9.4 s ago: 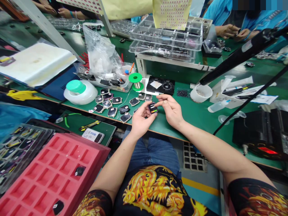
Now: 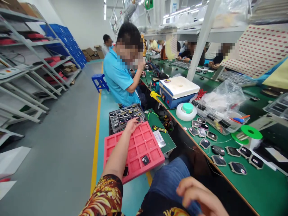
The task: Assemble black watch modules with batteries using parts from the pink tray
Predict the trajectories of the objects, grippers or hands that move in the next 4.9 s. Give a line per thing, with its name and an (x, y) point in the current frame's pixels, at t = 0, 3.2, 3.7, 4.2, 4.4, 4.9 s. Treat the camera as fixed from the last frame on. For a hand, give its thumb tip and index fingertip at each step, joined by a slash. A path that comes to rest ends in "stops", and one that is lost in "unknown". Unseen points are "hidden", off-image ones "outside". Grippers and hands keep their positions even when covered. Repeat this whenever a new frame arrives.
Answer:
right hand: (191, 209)/(184, 206) (185, 185)/(182, 187) unknown

